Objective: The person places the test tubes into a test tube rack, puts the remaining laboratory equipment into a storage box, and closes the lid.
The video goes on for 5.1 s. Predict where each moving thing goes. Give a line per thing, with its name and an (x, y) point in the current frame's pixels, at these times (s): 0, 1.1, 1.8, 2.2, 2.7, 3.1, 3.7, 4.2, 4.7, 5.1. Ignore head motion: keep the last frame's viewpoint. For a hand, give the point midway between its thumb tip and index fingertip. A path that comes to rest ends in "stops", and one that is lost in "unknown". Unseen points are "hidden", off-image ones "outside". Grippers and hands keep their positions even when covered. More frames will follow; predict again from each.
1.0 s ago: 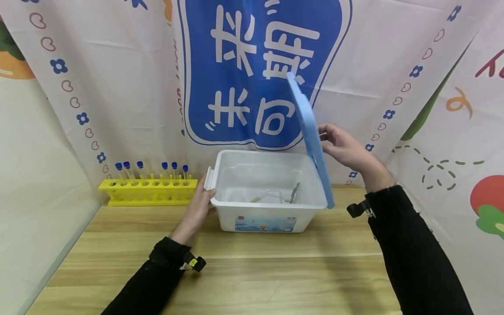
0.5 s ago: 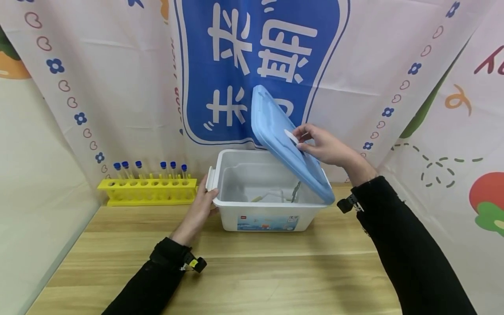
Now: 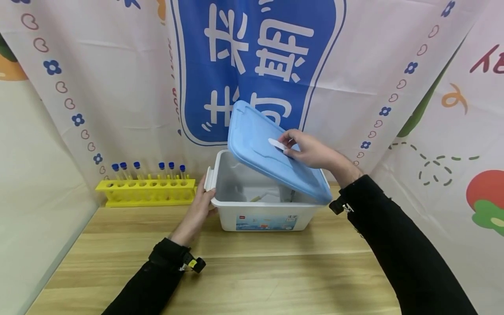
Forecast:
light blue lid with white handle: (276, 151) (267, 177) stops
right hand: (276, 146) (259, 168) (257, 169) (268, 159) (294, 152) (308, 156) (316, 169) (312, 180) (312, 177) (311, 176)

